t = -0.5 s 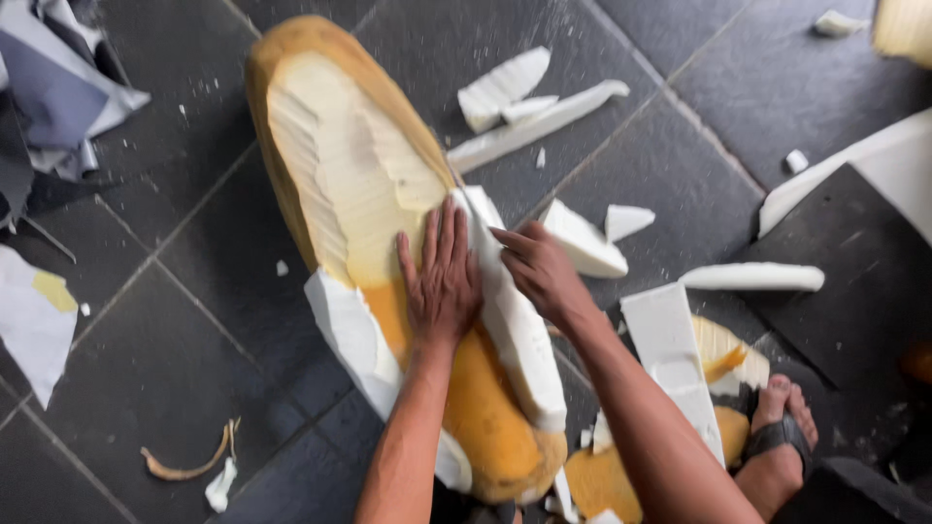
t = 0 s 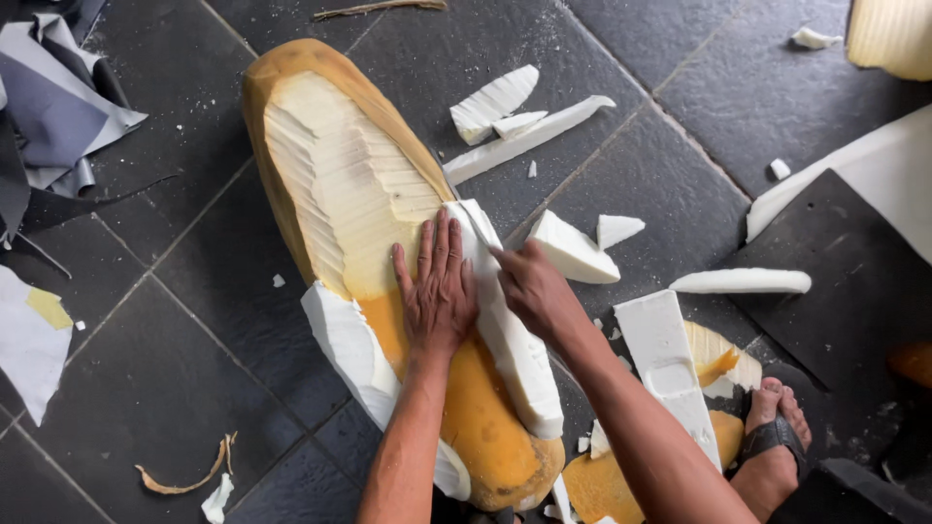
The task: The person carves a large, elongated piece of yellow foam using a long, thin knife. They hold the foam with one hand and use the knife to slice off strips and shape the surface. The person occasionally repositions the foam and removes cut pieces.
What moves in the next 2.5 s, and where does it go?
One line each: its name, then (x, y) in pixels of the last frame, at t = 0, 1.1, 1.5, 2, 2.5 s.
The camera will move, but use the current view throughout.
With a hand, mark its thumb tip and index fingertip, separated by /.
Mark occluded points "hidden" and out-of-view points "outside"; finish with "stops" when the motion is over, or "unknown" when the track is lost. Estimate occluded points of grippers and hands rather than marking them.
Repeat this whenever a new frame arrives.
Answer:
long thin knife: (478, 230) (538, 283) (503, 284) (567, 268) (521, 276)
left hand: (471, 268)/(459, 229) (470, 272)/(458, 231) (474, 265)/(468, 226) (472, 228)/(460, 185) (451, 213)/(472, 188)
right hand: (509, 284)/(496, 257) (576, 342)/(560, 315) (538, 359)/(532, 321) (564, 309)/(561, 286) (529, 351)/(520, 328)

